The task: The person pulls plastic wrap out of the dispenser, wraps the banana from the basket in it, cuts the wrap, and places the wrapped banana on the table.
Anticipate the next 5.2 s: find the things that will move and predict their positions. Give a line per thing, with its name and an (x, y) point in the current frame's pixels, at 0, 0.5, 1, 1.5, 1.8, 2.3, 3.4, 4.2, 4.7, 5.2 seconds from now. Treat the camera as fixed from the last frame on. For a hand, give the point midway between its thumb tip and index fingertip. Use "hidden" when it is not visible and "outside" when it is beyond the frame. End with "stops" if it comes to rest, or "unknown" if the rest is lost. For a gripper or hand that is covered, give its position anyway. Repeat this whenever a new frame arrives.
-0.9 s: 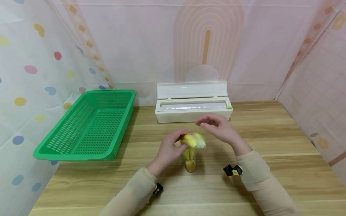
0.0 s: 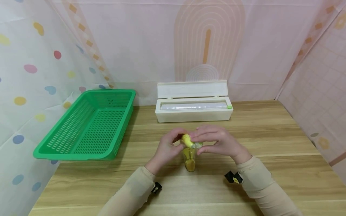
plastic-wrapped yellow bananas: (189, 149) (189, 149) (189, 142) (182, 128) (181, 126) (182, 127) (191, 115) (191, 115) (190, 123) hidden
left hand: (181, 139) (181, 138) (174, 133) (163, 126) (163, 125) (165, 125) (171, 123) (162, 128) (163, 135) unknown
right hand: (187, 147) (188, 146) (190, 130) (187, 131) (185, 134) (185, 139) (198, 128) (200, 127) (200, 132) unknown

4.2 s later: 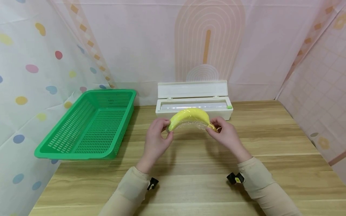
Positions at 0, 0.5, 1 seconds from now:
plastic-wrapped yellow bananas: (191, 115) (190, 123) hidden
left hand: (163, 128) (163, 135) unknown

